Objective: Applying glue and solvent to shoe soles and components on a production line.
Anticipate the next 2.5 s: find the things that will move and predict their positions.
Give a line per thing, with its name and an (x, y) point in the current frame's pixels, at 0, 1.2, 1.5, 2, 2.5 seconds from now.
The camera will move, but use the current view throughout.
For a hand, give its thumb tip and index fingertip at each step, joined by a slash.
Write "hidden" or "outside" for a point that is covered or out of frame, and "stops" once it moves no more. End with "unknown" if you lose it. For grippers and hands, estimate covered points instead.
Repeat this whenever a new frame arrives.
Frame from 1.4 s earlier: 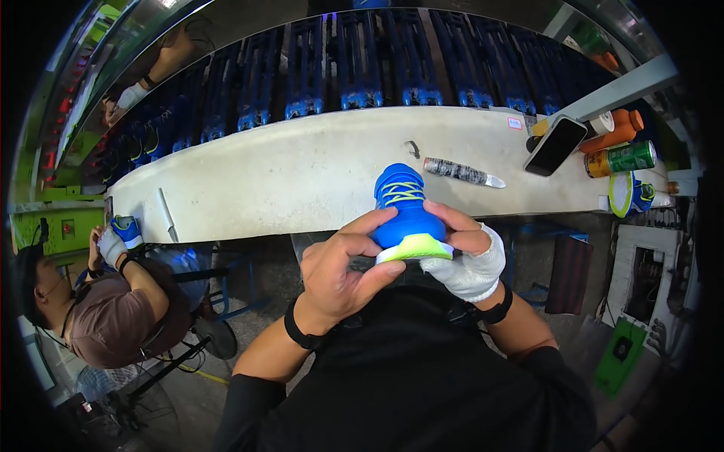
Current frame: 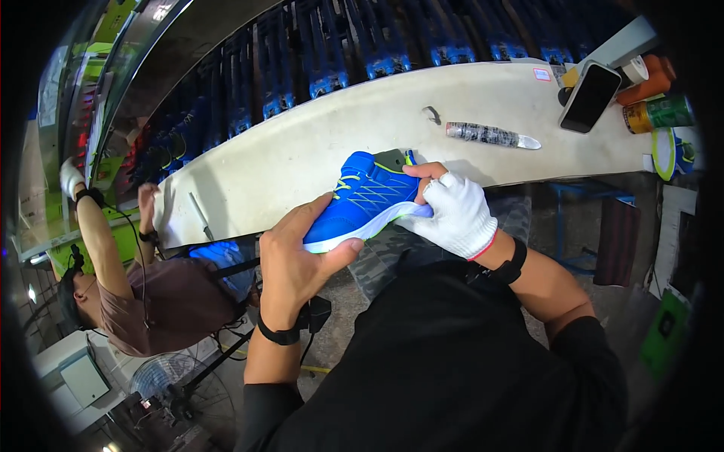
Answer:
blue sneaker with white and green sole: (364, 206) (438, 197) (390, 204) (362, 152) (393, 150)
left hand: (360, 242)/(328, 197) (416, 223)/(400, 203) (361, 238)/(330, 182) (348, 193)/(316, 131) (389, 187)/(360, 132)
right hand: (408, 219)/(424, 202) (455, 248)/(473, 195) (460, 136)/(442, 126) (392, 93)/(367, 76) (405, 117)/(384, 82)

